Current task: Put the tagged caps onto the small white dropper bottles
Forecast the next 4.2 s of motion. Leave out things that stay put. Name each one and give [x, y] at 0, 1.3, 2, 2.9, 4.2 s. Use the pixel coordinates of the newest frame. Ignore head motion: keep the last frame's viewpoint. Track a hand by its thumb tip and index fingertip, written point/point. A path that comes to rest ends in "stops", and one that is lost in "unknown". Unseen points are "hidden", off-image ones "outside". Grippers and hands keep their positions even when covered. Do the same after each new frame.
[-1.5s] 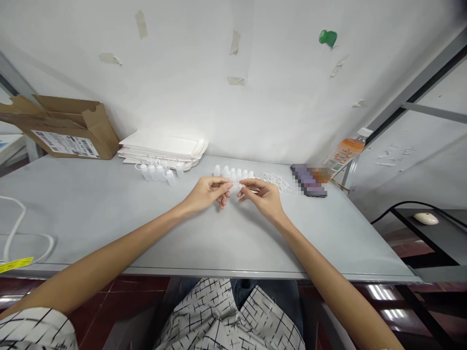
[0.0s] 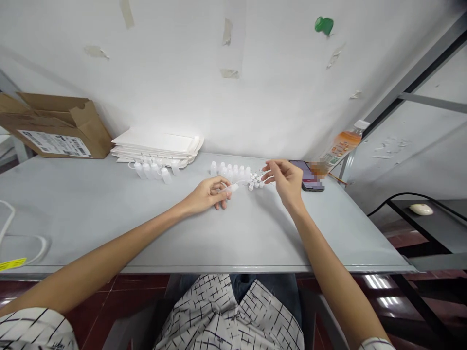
small white dropper bottle: [231, 189] [234, 196] [233, 196] [234, 198] [236, 200]
small white tagged cap: hidden [252, 189] [243, 195] stops
left hand: [235, 193]/[231, 188] [237, 202]/[237, 195] [237, 200]/[232, 193] [238, 203]/[235, 196] [239, 205]/[236, 198]
right hand: [267, 163]/[263, 167] [256, 190]/[254, 194] [245, 194]/[245, 197] [243, 192]/[242, 194] [238, 193]/[247, 203]

